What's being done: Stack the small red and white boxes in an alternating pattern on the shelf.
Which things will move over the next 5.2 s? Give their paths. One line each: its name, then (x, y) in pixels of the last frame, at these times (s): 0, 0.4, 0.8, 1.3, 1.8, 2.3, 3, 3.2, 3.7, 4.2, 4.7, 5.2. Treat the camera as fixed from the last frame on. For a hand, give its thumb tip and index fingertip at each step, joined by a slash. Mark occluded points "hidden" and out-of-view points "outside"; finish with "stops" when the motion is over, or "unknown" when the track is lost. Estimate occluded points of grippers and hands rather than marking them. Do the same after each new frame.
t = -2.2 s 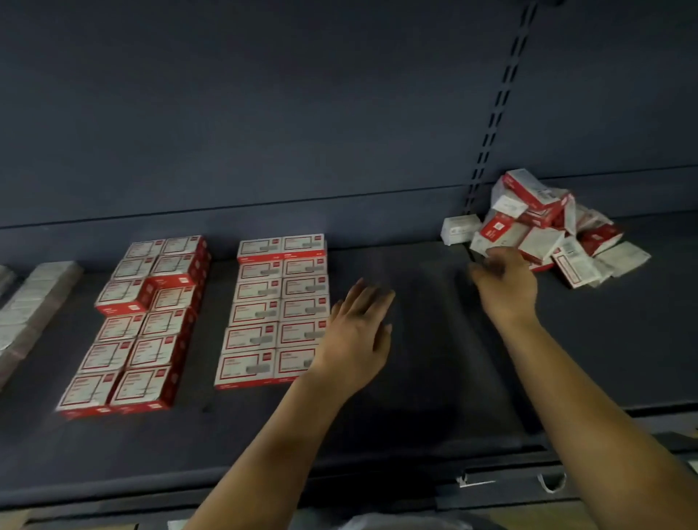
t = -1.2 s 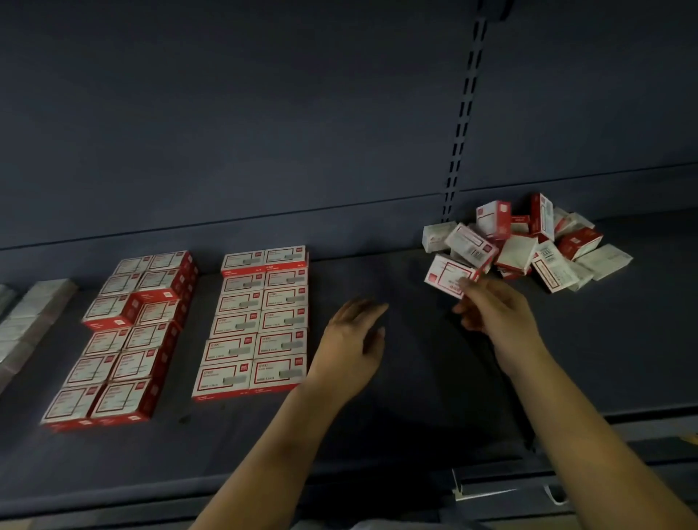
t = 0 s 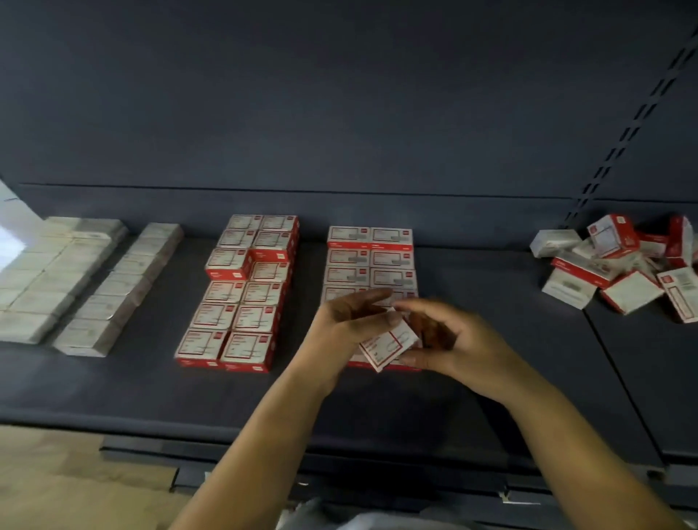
small red and white box: (387, 340) (279, 282) (264, 263) stops
flat red and white staple box: (583, 268) (583, 268) (583, 268) (583, 268) (583, 268) (583, 268) (560, 273) (559, 283) (542, 308) (471, 314) (346, 307) (303, 281)
left hand: (397, 320)/(400, 293) (236, 273)/(243, 258) (210, 291)/(222, 263) (223, 291)/(226, 254) (338, 295)/(338, 263) (477, 317)/(473, 288) (497, 319)/(495, 296) (496, 326)/(496, 301) (512, 326)/(500, 279) (461, 334)/(457, 288) (370, 325)/(366, 280) (275, 288)/(277, 253)
right hand: (395, 358)/(389, 300) (286, 298)/(288, 267) (261, 273)/(276, 255) (289, 274)/(302, 253) (408, 298)/(409, 275) (564, 310)/(562, 286) (573, 283)/(575, 273) (560, 285)/(566, 287) (545, 329)/(570, 310) (477, 329)/(491, 309) (356, 310)/(351, 301) (320, 294)/(323, 272)

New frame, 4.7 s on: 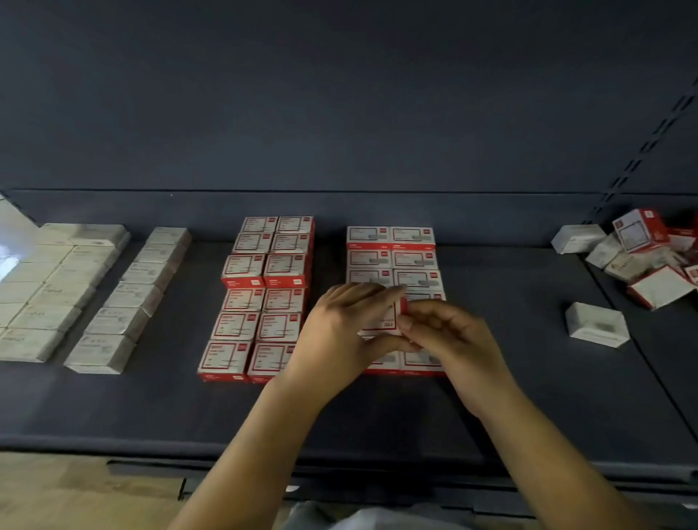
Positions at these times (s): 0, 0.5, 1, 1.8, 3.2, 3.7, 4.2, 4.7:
flat red and white staple box: (384, 315) (335, 288) (330, 316) (370, 281) (369, 254) stops
white paper clip box: (597, 325) (597, 325) (597, 325) (597, 325) (587, 323) (541, 334) (378, 316) (260, 306)
left hand: (413, 334)/(402, 286) (308, 298)/(304, 259) (335, 292)/(331, 248) (373, 284)/(372, 272) (518, 328)/(516, 305) (536, 334)/(523, 297) (373, 332)/(356, 265) (248, 331)/(245, 281)
right hand: (398, 319)/(392, 309) (354, 302)/(357, 278) (349, 328)/(351, 260) (409, 311)/(412, 279) (586, 350)/(583, 303) (540, 353)/(561, 288) (386, 323)/(382, 295) (236, 343)/(263, 289)

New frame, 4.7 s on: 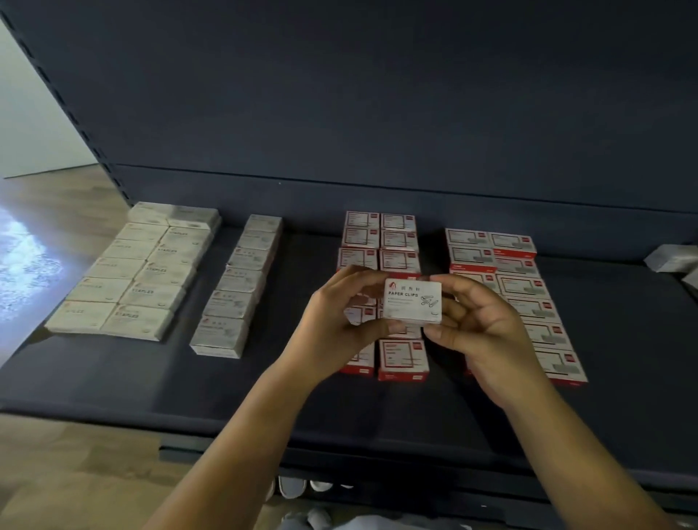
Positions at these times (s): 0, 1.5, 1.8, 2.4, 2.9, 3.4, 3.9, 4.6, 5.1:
white paper clip box: (412, 301) (296, 230) stops
left hand: (408, 325)/(399, 274) (287, 240)/(289, 226) (332, 272)/(330, 256) (542, 316)/(532, 295) (664, 337)/(647, 325) (686, 343)/(667, 323) outside outside outside/(697, 298)
right hand: (427, 336)/(423, 283) (361, 296)/(360, 277) (409, 302)/(408, 282) (617, 324)/(597, 308) outside outside outside outside outside

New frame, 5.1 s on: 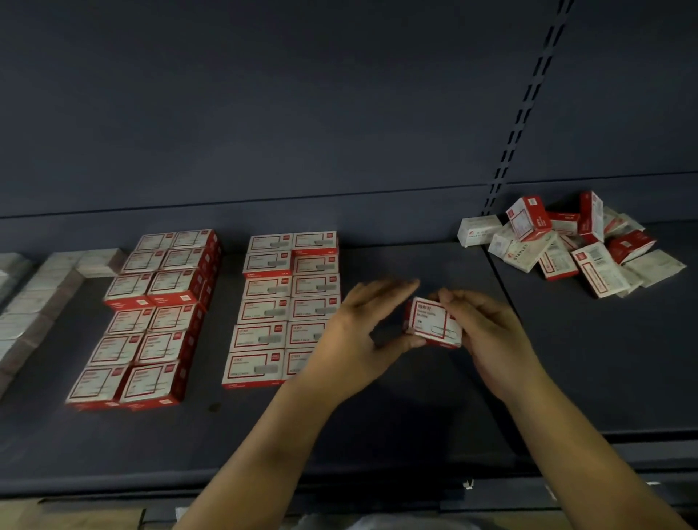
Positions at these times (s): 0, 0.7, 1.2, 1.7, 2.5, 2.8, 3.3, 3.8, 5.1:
small red and white box: (434, 322) (170, 324) (118, 316) (129, 313) (122, 314) stops
flat red and white staple box: (600, 269) (600, 269) (600, 269) (600, 269) (600, 269) (600, 269) (600, 269) (598, 268) (508, 297)
left hand: (422, 334)/(414, 278) (155, 341)/(153, 301) (98, 333)/(122, 305) (115, 329)/(120, 306) (210, 330)/(225, 314) (325, 326)/(336, 310) (461, 323)/(465, 305) (455, 313)/(457, 299) (476, 315)/(464, 289)
right hand: (440, 296)/(425, 298) (207, 322)/(205, 312) (126, 386)/(118, 355) (121, 405)/(120, 342) (229, 352)/(239, 330) (365, 332)/(367, 315) (584, 299)/(597, 269) (601, 277)/(608, 273) (497, 316)/(485, 309)

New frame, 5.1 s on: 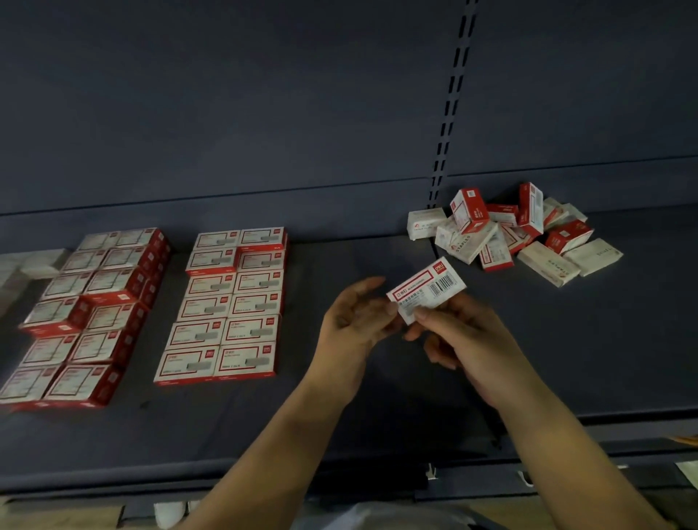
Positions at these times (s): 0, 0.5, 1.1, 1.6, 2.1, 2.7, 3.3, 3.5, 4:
flat red and white staple box: (426, 290) (381, 290) (382, 302) (343, 297) (227, 341) (260, 298) (261, 255) stops
left hand: (395, 307)/(391, 282) (358, 300)/(363, 288) (378, 316)/(372, 299) (313, 303)/(316, 290) (224, 310)/(225, 263) (195, 297)/(196, 269) (219, 293)/(220, 268) (219, 295)/(220, 268) (296, 307)/(303, 282)
right hand: (415, 309)/(406, 302) (402, 316)/(403, 274) (366, 321)/(374, 297) (371, 270)/(334, 287) (248, 358)/(243, 293) (257, 313)/(271, 293) (265, 264)/(273, 248) (261, 267)/(273, 249) (350, 310)/(349, 284)

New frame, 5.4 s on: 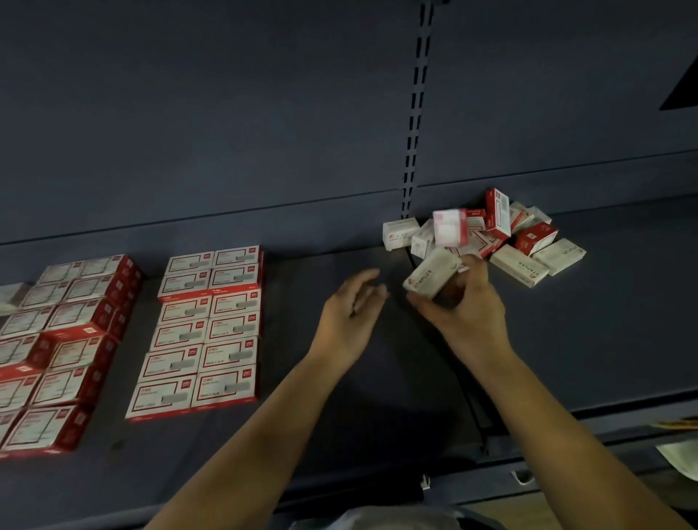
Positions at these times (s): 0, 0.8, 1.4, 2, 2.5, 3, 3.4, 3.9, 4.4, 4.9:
white staples box: (433, 272) (220, 313) outside outside outside outside outside outside outside hidden
left hand: (384, 291)/(383, 272) (197, 323)/(204, 297) outside outside outside outside outside outside (38, 351)/(59, 309) (300, 344)/(309, 312)
right hand: (406, 293)/(449, 258) (239, 370)/(242, 304) outside outside outside outside outside outside (115, 347)/(116, 307) (388, 329)/(388, 296)

